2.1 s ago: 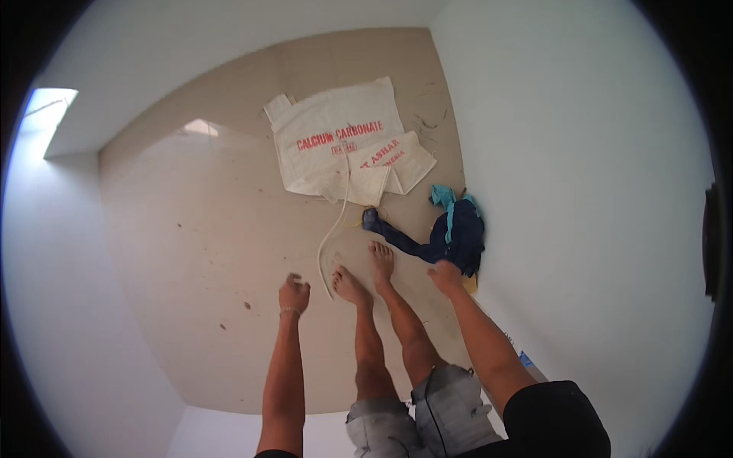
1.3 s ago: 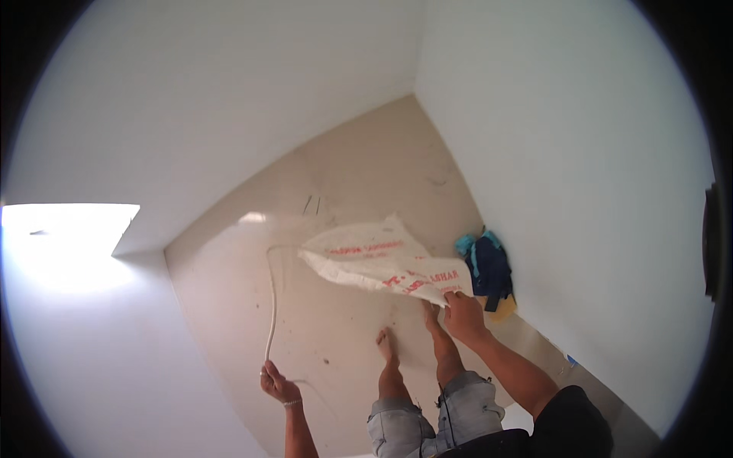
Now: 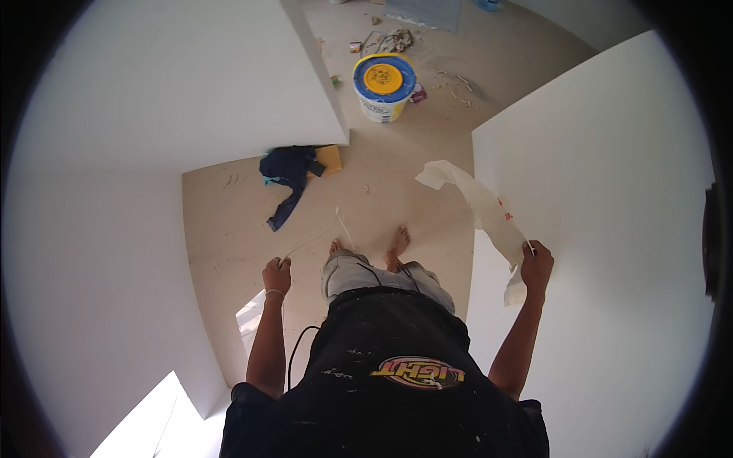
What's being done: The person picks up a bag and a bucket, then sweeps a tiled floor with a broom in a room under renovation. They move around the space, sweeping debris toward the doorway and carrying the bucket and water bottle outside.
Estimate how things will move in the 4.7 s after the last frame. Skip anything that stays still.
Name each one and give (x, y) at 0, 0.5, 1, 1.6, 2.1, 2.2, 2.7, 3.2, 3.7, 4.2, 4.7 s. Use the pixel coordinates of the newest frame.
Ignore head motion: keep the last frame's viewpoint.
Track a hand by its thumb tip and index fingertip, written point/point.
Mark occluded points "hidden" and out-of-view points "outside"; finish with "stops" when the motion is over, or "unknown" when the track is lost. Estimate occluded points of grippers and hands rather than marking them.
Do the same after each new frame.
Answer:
white calcium carbonate sack: (487, 215) (527, 182) (509, 76) (480, 21) (448, 13) (431, 1) hidden hidden hidden hidden outside
white cable: (300, 246) (362, 186) (372, 147) outside outside outside outside outside outside outside outside
left hand: (289, 261)/(283, 271) (349, 216)/(341, 227) (371, 160)/(367, 161) (374, 6)/(370, 9) outside outside outside outside (182, 29)/(187, 26) (203, 15)/(206, 16) outside
right hand: (527, 244)/(529, 244) (513, 160)/(514, 158) (532, 71)/(534, 75) outside (455, 15)/(456, 14) (428, 3)/(431, 3) outside outside outside outside unknown

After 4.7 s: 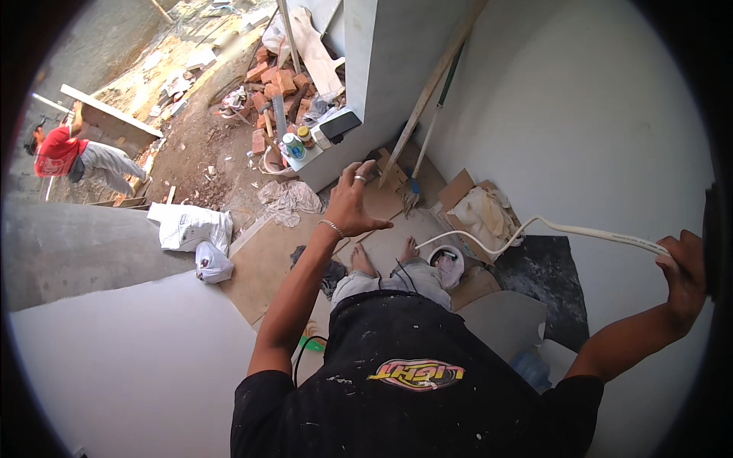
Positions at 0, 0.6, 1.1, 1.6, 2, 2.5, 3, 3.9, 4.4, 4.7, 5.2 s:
white cable: (529, 223) (541, 209) (474, 193) (448, 217) (418, 216) (439, 252) (493, 233) (470, 215) (470, 215) (475, 201) (472, 206)
left hand: (387, 227)/(370, 167) (393, 194)/(387, 208) (445, 228)/(458, 240) (400, 230)/(388, 259) (435, 226)/(430, 227) (419, 245)/(400, 262) (479, 240)/(478, 233) (432, 293)/(427, 294) (422, 304)/(417, 308) (418, 307)/(418, 308) (393, 321)/(395, 322)
right hand: (660, 256)/(668, 247) (624, 321)/(634, 309) (581, 174)/(574, 177) (548, 182)/(549, 191) (429, 290)/(430, 283) (431, 246)/(440, 237) (495, 241)/(492, 248) (481, 216)/(483, 220) (473, 220)/(476, 225) (467, 208)/(486, 200) (465, 208)/(477, 204)

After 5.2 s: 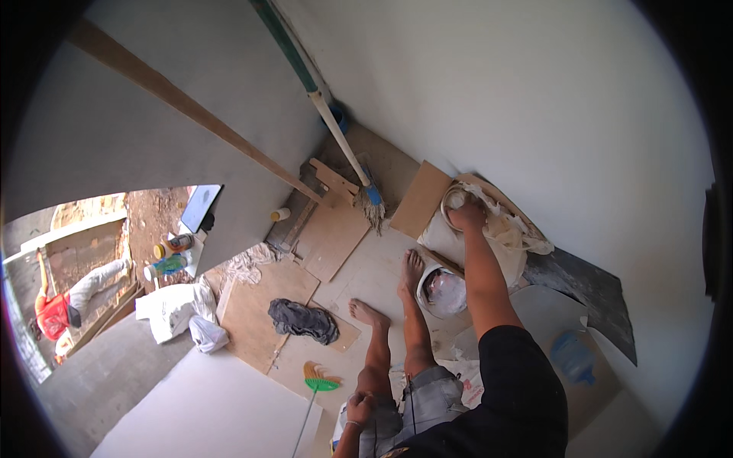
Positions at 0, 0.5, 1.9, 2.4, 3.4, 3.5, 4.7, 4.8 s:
white cable: (460, 204) (476, 230) hidden hidden hidden hidden hidden hidden
navy and turquoise jacket: hidden hidden hidden hidden (273, 442) (273, 442) (253, 411) (254, 411)
left hand: (370, 396)/(372, 396) (307, 341)/(308, 337) (509, 425)/(510, 419) outside/(509, 457) outside outside (272, 435)/(273, 431) (270, 431)/(272, 427)
right hand: (451, 208)/(470, 193) (424, 338)/(433, 332) outside (362, 451)/(365, 444) (355, 456)/(356, 451) outside/(356, 457) (262, 401)/(261, 394) (263, 400)/(260, 394)

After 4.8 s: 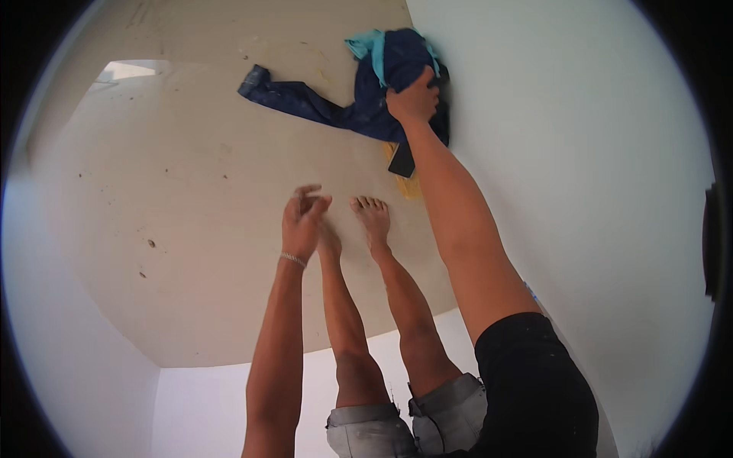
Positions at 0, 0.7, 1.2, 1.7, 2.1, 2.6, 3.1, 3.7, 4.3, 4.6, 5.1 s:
navy and turquoise jacket: (387, 87) (226, 260) (281, 361) (312, 365) (328, 375) (424, 429) (536, 391) (629, 319) (689, 286) hidden hidden
black smartphone: (403, 159) (403, 159) (400, 137) (399, 129) (415, 195) (507, 349) (527, 364) (552, 359) (604, 302) (655, 245) (669, 162)
yellow foam pad: (407, 181) (407, 181) (407, 181) (393, 125) (410, 194) (492, 354) (512, 369) (545, 362) (602, 304) (652, 248) (668, 167)
left hand: (324, 203)/(317, 195) (221, 263)/(164, 246) (273, 371)/(227, 351) (295, 374)/(245, 350) (315, 385)/(258, 364) (421, 394)/(413, 363) (532, 380)/(513, 360) (626, 313)/(617, 290) (692, 282)/(696, 262) unknown
right hand: (385, 93)/(430, 71) (336, 218)/(357, 177) (383, 155)/(420, 141) (386, 162)/(421, 113) (403, 230)/(442, 177) (475, 386)/(514, 345) (511, 383)/(527, 363) (546, 365)/(550, 363) (600, 311)/(605, 304) (649, 255)/(658, 246) (666, 172)/(671, 164)

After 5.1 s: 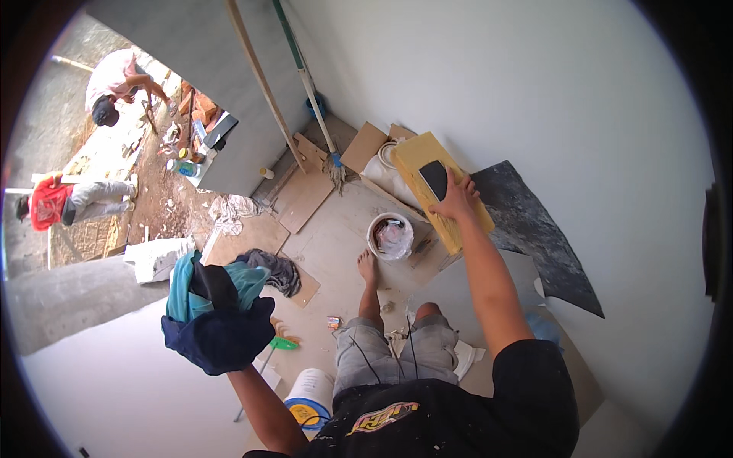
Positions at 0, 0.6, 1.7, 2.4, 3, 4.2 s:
navy and turquoise jacket: (218, 315) (317, 288) (421, 179) stops
black smartphone: (435, 180) (415, 170) hidden hidden hidden hidden
yellow foam pad: (441, 191) (416, 172) (392, 151) (392, 151) hidden hidden
left hand: (213, 301)/(173, 293) (300, 279)/(253, 280) (400, 263)/(391, 262) (427, 361)/(422, 364) (358, 388)/(359, 388) (459, 424)/(461, 417)
right hand: (434, 212)/(452, 168) (418, 194)/(426, 155) (443, 178)/(465, 174) (428, 172)/(455, 156) (400, 239)/(408, 216) (229, 390)/(238, 385)

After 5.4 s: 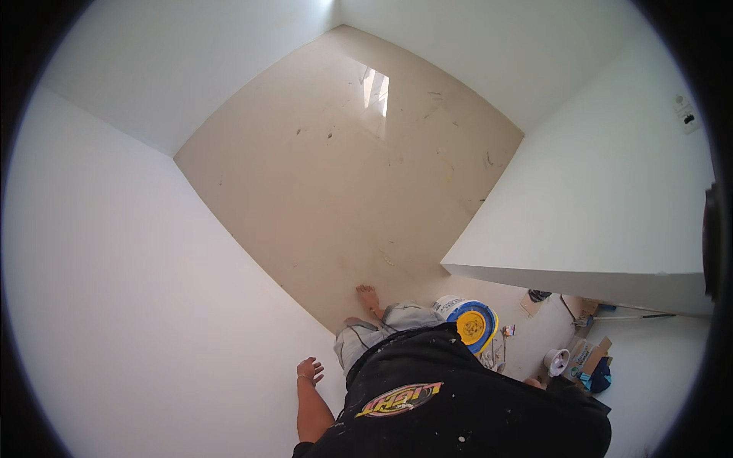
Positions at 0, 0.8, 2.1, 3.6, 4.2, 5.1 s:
green-headed broom: hidden hidden (349, 38) (306, 50) (368, 41) (378, 55)
left hand: (313, 358)/(314, 358) (271, 122)/(272, 124) (333, 50)/(313, 61) (341, 53)/(325, 64) (338, 52)/(322, 62) (330, 51)/(313, 58)
right hand: (522, 379)/(521, 384) (424, 217)/(425, 224) (337, 31)/(341, 32) (330, 24)/(331, 26) (384, 10)/(386, 12) (399, 31)/(402, 33)

